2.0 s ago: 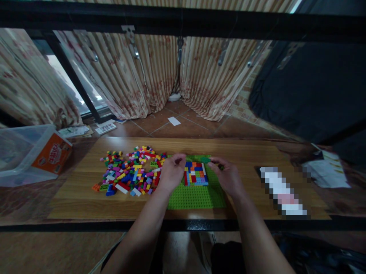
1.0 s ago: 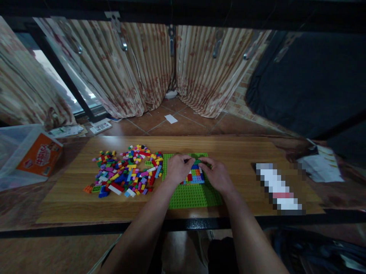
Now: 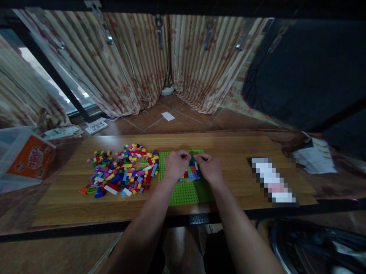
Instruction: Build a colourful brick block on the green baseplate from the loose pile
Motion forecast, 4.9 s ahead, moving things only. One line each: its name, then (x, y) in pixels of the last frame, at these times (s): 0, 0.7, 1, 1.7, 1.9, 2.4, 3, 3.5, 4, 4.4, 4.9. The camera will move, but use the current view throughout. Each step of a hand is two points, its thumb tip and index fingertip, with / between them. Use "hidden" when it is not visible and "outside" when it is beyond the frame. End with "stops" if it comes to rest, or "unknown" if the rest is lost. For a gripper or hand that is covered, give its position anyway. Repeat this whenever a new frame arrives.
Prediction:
lime green brick: hidden hidden hidden (172, 166) (189, 155) (208, 155) (185, 161) (177, 168) stops
left hand: (188, 156)/(191, 157) (187, 157)/(192, 160) (170, 154)/(175, 152) (153, 157)/(159, 156) (158, 159)/(164, 157) (169, 163)/(175, 164) (170, 164)/(176, 165) (170, 168)/(177, 167) (174, 170)/(177, 172) (173, 170)/(176, 173) (170, 165)/(175, 171)
right hand: (195, 155)/(193, 157) (203, 152)/(202, 159) (200, 156)/(200, 149) (166, 169)/(165, 159) (182, 153)/(182, 150) (209, 152)/(209, 149) (187, 162)/(188, 161) (180, 165)/(177, 165) stops

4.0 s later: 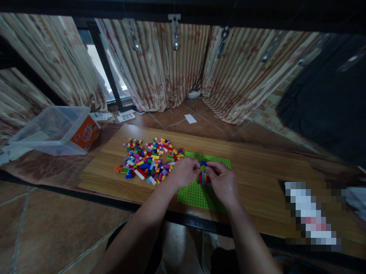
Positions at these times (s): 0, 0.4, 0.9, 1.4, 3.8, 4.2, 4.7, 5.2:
dark blue brick: hidden hidden hidden hidden hidden (202, 167) (215, 168) (219, 167)
left hand: (198, 171)/(200, 173) (197, 171)/(199, 174) (196, 165)/(198, 172) (199, 166)/(199, 173) (153, 161)/(154, 158) (201, 171)/(207, 168) (209, 170)/(215, 161) (199, 165)/(202, 158)
right hand: (207, 168)/(205, 165) (206, 168)/(204, 165) (208, 167)/(204, 166) (206, 167)/(201, 167) (223, 159)/(216, 164) (209, 169)/(207, 161) (219, 172)/(214, 167) (222, 168)/(219, 165)

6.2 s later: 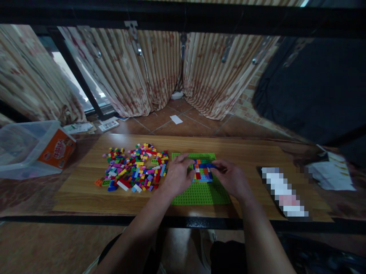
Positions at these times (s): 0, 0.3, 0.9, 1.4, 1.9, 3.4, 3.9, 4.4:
left hand: (193, 171)/(195, 163) (198, 176)/(199, 168) (199, 177)/(202, 169) (199, 177)/(202, 169) (198, 177)/(203, 167) (193, 171)/(197, 161) (190, 171)/(191, 168) (192, 174)/(189, 175)
right hand: (212, 168)/(210, 165) (208, 170)/(208, 164) (205, 170)/(207, 165) (205, 169)/(208, 162) (208, 163)/(209, 161) (215, 156)/(209, 164) (208, 163)/(208, 165) (208, 163)/(209, 166)

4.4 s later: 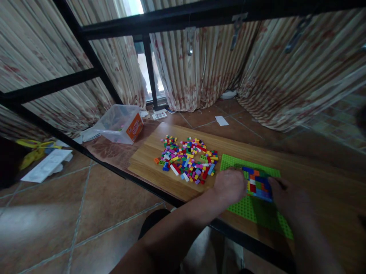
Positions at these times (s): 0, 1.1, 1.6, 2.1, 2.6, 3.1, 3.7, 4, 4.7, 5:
orange brick: (157, 161) (157, 161) (190, 164) (231, 167) (285, 172) (260, 176) (244, 179) stops
left hand: (246, 183)/(240, 183) (232, 148)/(240, 155) (187, 131)/(192, 137) (190, 130)/(194, 134) (234, 166)/(236, 165) (239, 183)/(238, 175) (238, 181)/(238, 182) (238, 180)/(238, 183) (243, 177)/(243, 185) (242, 177)/(242, 183)
right hand: (269, 179)/(266, 182) (186, 164)/(184, 162) unknown

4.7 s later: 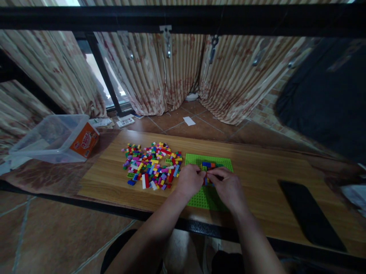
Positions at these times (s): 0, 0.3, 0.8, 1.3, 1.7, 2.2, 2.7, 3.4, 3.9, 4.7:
lime green brick: (169, 161) (169, 161) (169, 161) hidden hidden hidden (211, 169) (226, 180) (223, 179) (223, 179)
left hand: (204, 172)/(205, 180) (203, 173)/(204, 179) (203, 174)/(204, 178) (176, 162)/(181, 160) (166, 164)/(171, 160) (193, 164)/(197, 160) (212, 168)/(212, 165) (225, 195)/(231, 188) (225, 198)/(222, 177) (226, 198)/(221, 175)
right hand: (209, 173)/(206, 175) (209, 174)/(206, 175) (209, 174)/(207, 176) (210, 168)/(209, 168) (211, 166)/(209, 167) (228, 161)/(226, 160) (211, 174)/(209, 166) (228, 179)/(230, 179) (221, 179)/(226, 178) (219, 179)/(225, 178)

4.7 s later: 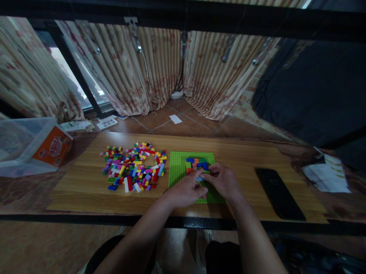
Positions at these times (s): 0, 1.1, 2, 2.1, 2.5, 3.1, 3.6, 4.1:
left hand: (208, 191)/(204, 170) (208, 192)/(204, 171) (207, 195)/(205, 172) (207, 196)/(204, 173) (211, 199)/(202, 172) (212, 201)/(204, 177) (146, 177)/(147, 177) (146, 177)/(147, 178)
right hand: (202, 174)/(208, 172) (209, 174)/(210, 168) (203, 167)/(206, 168) (204, 167)/(206, 169) (203, 169)/(205, 170) (206, 169)/(208, 173) (213, 161)/(213, 170) (211, 158)/(209, 163)

